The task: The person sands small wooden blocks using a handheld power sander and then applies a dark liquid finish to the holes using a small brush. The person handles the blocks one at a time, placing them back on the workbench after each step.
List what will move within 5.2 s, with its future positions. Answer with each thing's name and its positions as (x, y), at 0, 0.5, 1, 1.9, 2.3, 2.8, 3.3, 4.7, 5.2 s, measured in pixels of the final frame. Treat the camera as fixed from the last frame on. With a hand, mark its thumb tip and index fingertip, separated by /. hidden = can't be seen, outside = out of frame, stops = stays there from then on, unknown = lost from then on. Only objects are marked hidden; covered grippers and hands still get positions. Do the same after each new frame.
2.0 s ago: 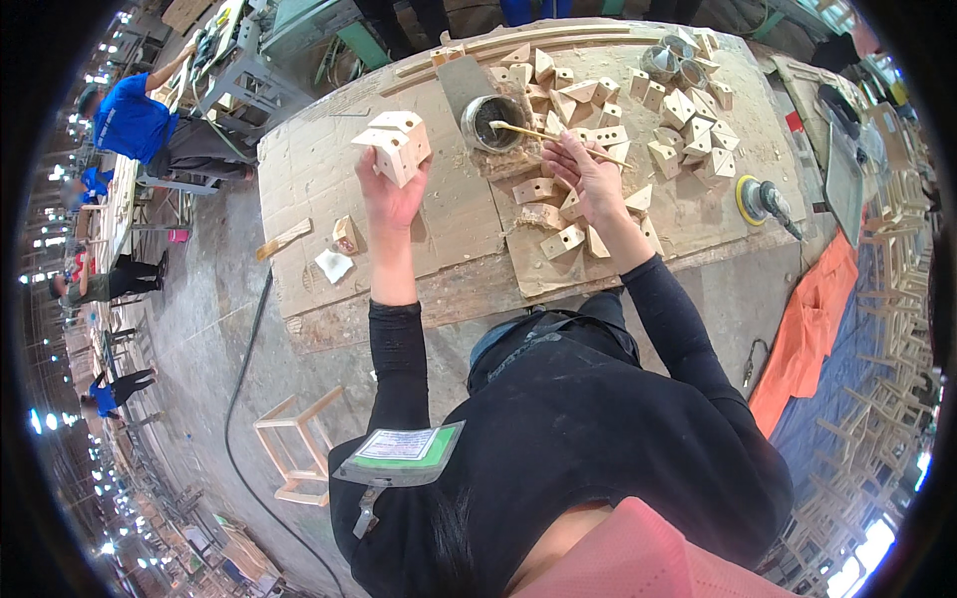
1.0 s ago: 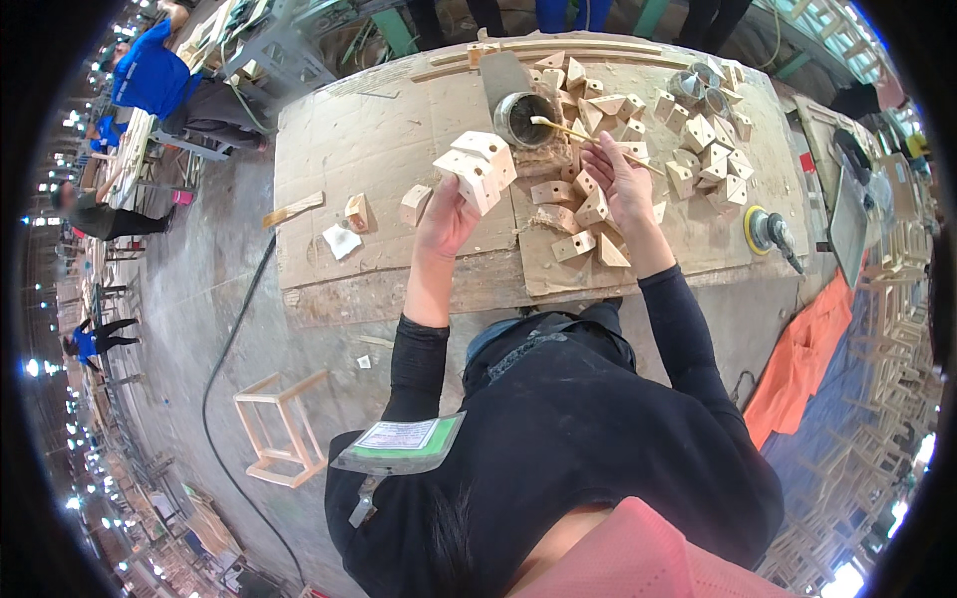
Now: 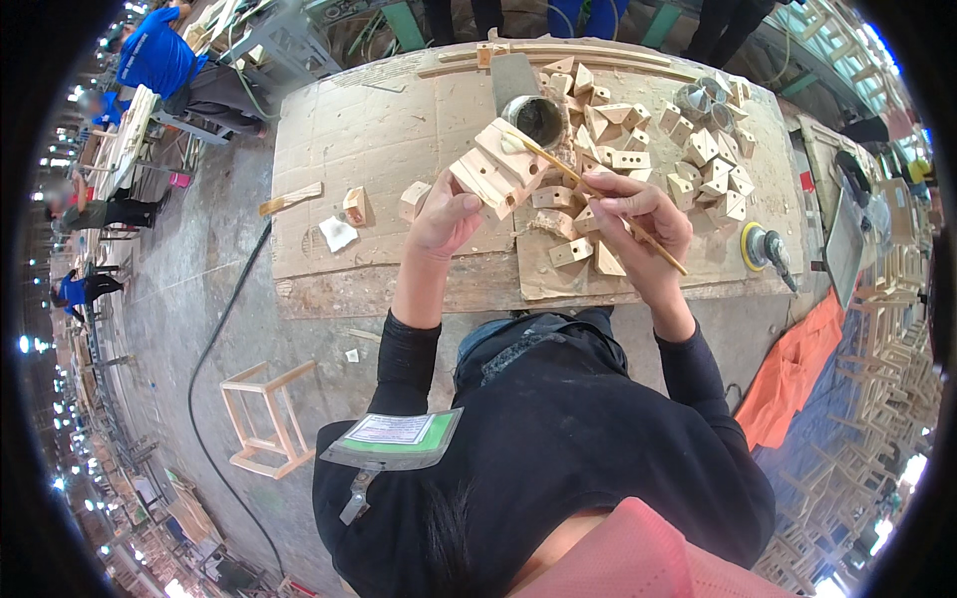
thin wooden-handled brush: (598, 197) (633, 173) (625, 189) (633, 189) (634, 174) (634, 181) (634, 175) (600, 233) (611, 227)
pair of drilled wooden blocks: (499, 167) (509, 188) (515, 191) (519, 190) (523, 185) (518, 187) (521, 170) (508, 147) (507, 156)
left hand: (474, 196)/(495, 146) (454, 191)/(515, 158) (462, 184)/(525, 160) (456, 187)/(525, 156) (453, 167)/(532, 155) (447, 168)/(534, 156) (477, 176)/(516, 145) (552, 192)/(469, 118) (550, 195)/(467, 125)
right hand: (599, 210)/(611, 209) (650, 177)/(656, 177) (646, 186)/(651, 189) (651, 182)/(658, 189) (654, 169)/(656, 174) (651, 179)/(659, 180) (659, 170)/(661, 177) (605, 248)/(622, 246) (615, 240)/(633, 241)

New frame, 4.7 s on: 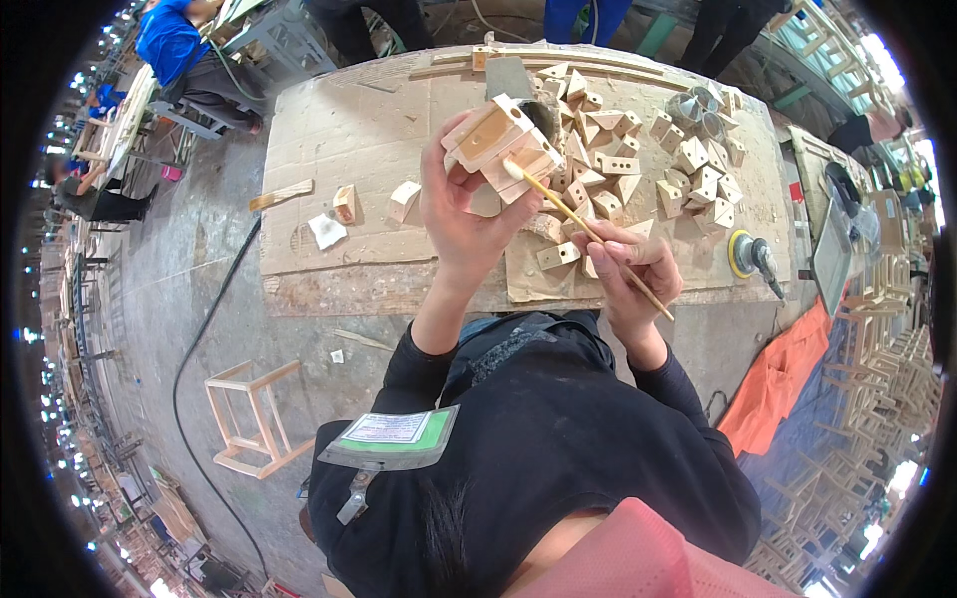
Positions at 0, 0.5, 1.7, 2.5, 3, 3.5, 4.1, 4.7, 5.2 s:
thin wooden-handled brush: (589, 233) (600, 228) (622, 198) (618, 205) (618, 217) (601, 218) (606, 137) (594, 148) (678, 174)
pair of drilled wooden blocks: (501, 147) (499, 155) (502, 152) (502, 149) (497, 158) (500, 156) (450, 156) (420, 153) (426, 97)
left hand: (543, 192)/(464, 117) (541, 195)/(462, 123) (530, 202)/(444, 139) (525, 197)/(442, 135) (531, 189)/(465, 132) (532, 187)/(468, 128) (481, 180)/(421, 141) (437, 167)/(391, 144) (448, 113)/(406, 87)
right hand: (594, 249)/(611, 247) (604, 241)/(621, 242) (633, 209)/(644, 220) (622, 213)/(635, 218) (621, 220)/(631, 226) (601, 228)/(615, 227) (596, 135)/(606, 141) (594, 154)/(587, 149) (684, 190)/(677, 186)

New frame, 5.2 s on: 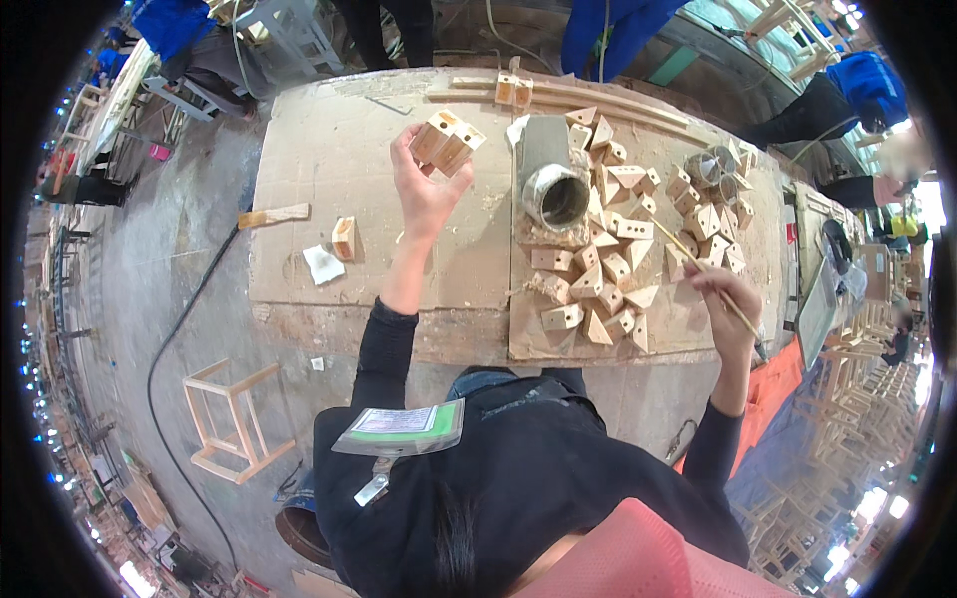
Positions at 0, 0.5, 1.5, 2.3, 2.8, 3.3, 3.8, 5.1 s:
thin wooden-handled brush: (700, 269) (731, 353) (781, 324) (757, 226) (760, 226) (774, 318) (749, 336) (740, 347)
pair of drilled wooden blocks: (446, 142) (470, 83) hidden hidden hidden hidden hidden hidden
triangular drilled wooden block: hidden (677, 261) (677, 261) (677, 261) (677, 261) (666, 260) (720, 305) hidden
triangular drilled wooden block: (743, 212) (743, 212) (743, 212) (743, 212) (750, 214) (769, 298) (743, 308) hidden
left hand: (469, 164)/(424, 127) (488, 83)/(447, 75) (529, 290)/(533, 273) (626, 327)/(629, 319) (679, 275)/(669, 251) (670, 271)/(653, 250) (716, 317)/(713, 285) (712, 363)/(744, 345)
right hand: (703, 286)/(697, 283) (728, 360)/(727, 356) (785, 321)/(771, 314) (754, 214)/(755, 210) (746, 219)/(753, 214) (765, 317)/(767, 302) (748, 318)/(739, 298) (727, 358)/(733, 332)

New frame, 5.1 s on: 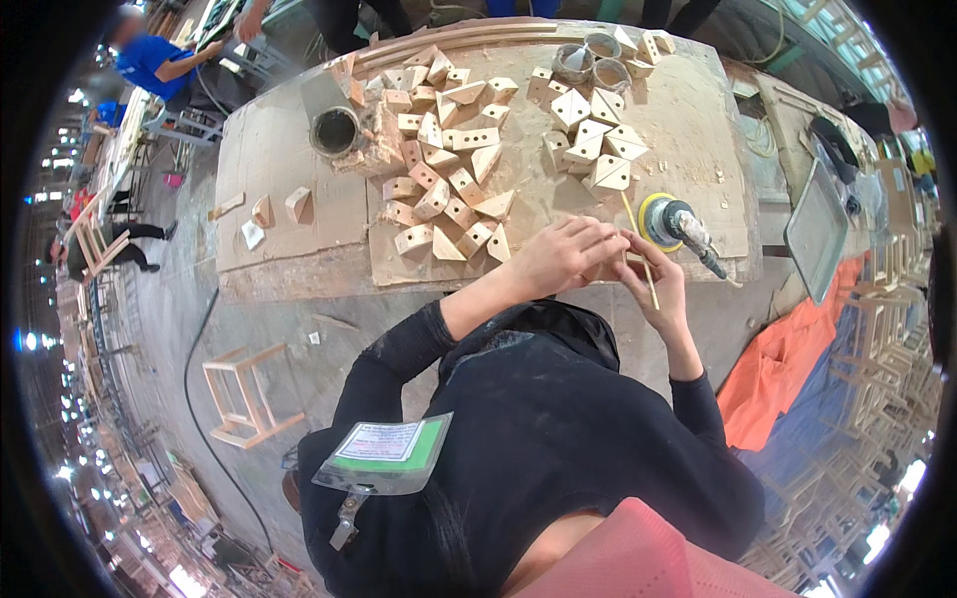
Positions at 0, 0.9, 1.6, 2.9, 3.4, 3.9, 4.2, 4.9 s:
thin wooden-handled brush: (640, 251) (683, 217) (674, 243) (680, 248) hidden hidden hidden (417, 216)
triangular drilled wooden block: hidden (586, 261) (585, 260) (583, 257) (584, 258) (516, 246) (513, 245) (372, 233)
triangular drilled wooden block: hidden (594, 249) (593, 246) (590, 243) (587, 245) (501, 238) (496, 237) (359, 222)
power sander with yellow pad: (673, 224) (651, 243) (637, 271) (648, 273) (680, 211) (673, 207) stops
left hand: (592, 275)/(625, 241) (585, 274)/(586, 230) (584, 272)/(582, 231) (584, 271)/(577, 230) (600, 278)/(580, 235) (537, 268)/(505, 219) (534, 278)/(499, 211) (370, 248)/(389, 208)
right hand: (618, 267)/(626, 232) (646, 245)/(665, 215) (636, 271)/(654, 246) (640, 267)/(661, 239) (670, 209)/(695, 184) (649, 187)/(681, 155) (530, 201)/(520, 179) (390, 226)/(381, 209)

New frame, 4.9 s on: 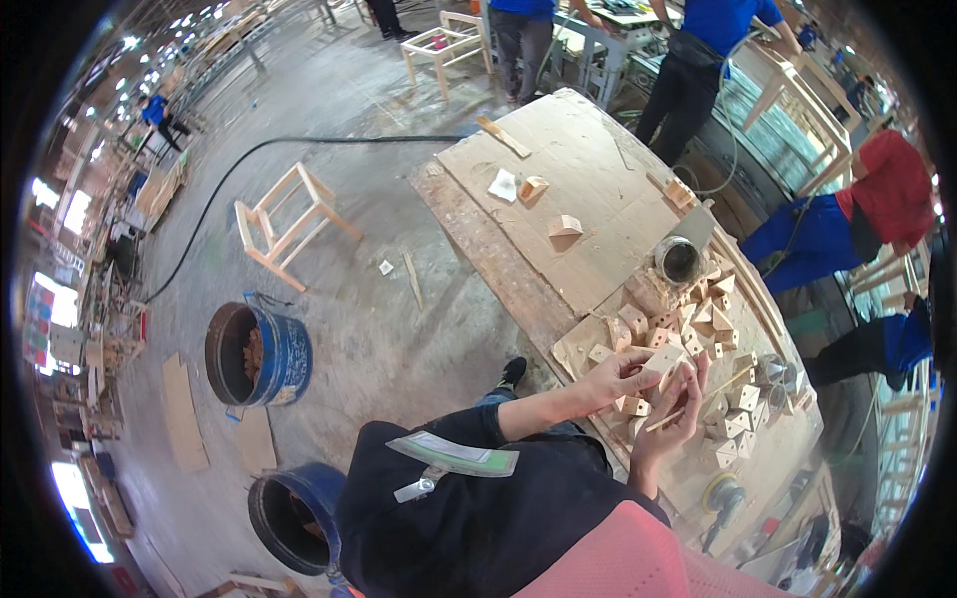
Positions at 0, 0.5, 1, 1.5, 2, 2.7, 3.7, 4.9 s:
thin wooden-handled brush: (700, 401) (665, 384) (658, 355) (625, 339) (692, 316) (679, 326) (674, 334) (661, 326)
triangular drilled wooden block: (659, 366) (660, 328) (646, 310) (619, 294) (673, 206) (673, 246) stops
triangular drilled wooden block: (676, 362) (685, 327) (667, 311) (637, 284) (683, 202) (687, 228) stops
left hand: (656, 376)/(670, 360) (663, 344)/(670, 317) (639, 308)/(657, 315) (611, 297)/(636, 297) (669, 210)/(677, 211) (664, 258)/(687, 229) (666, 262)/(684, 229) (666, 265)/(683, 230)
right hand: (678, 382)/(685, 367) (667, 355)/(692, 338) (653, 331)/(682, 316) (640, 306)/(655, 286) (699, 316)/(697, 308) (676, 310)/(680, 308) (669, 315)/(674, 307) (656, 317)/(662, 309)

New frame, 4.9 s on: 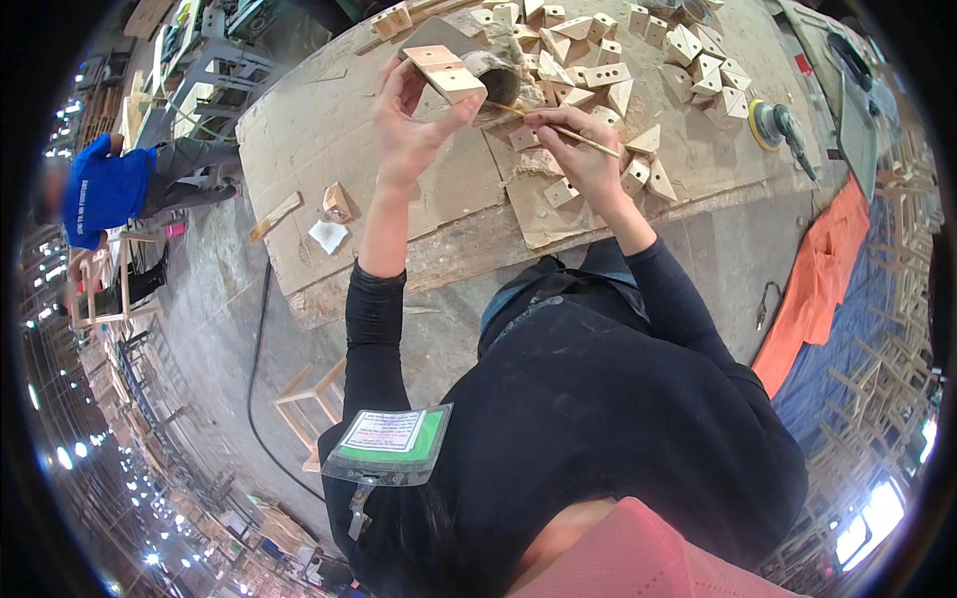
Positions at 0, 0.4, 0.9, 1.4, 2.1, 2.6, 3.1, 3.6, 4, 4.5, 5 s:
thin wooden-handled brush: (556, 127) (565, 117) (565, 119) (559, 124) (550, 127) (564, 90) (567, 90) (567, 120) (611, 100) (596, 119) (579, 102)
triangular drilled wooden block: (455, 85) (451, 83) (451, 82) (451, 82) (450, 77) (405, 69) (440, 134) (454, 147) (432, 151) (436, 165) (446, 178)
triangular drilled wooden block: (434, 58) (431, 57) (431, 55) (432, 55) (429, 51) (394, 47) (439, 94) (455, 101) (468, 115) (478, 130) (490, 145)
left hand: (478, 102)/(436, 56) (474, 102)/(433, 55) (473, 100)/(431, 54) (474, 100)/(431, 54) (470, 93)/(430, 48) (421, 80)/(398, 51) (452, 161)/(433, 94) (467, 176)/(447, 97) (405, 176)/(445, 102) (401, 193)/(479, 97) (407, 206)/(483, 108)
right hand: (543, 129)/(535, 116) (551, 114)/(546, 108) (548, 118)/(541, 109) (546, 123)/(543, 108) (553, 119)/(539, 120) (573, 91)/(567, 90) (586, 87)/(589, 101) (578, 130)/(578, 121) (628, 107)/(624, 96) (623, 113)/(622, 112) (614, 98)/(611, 95)

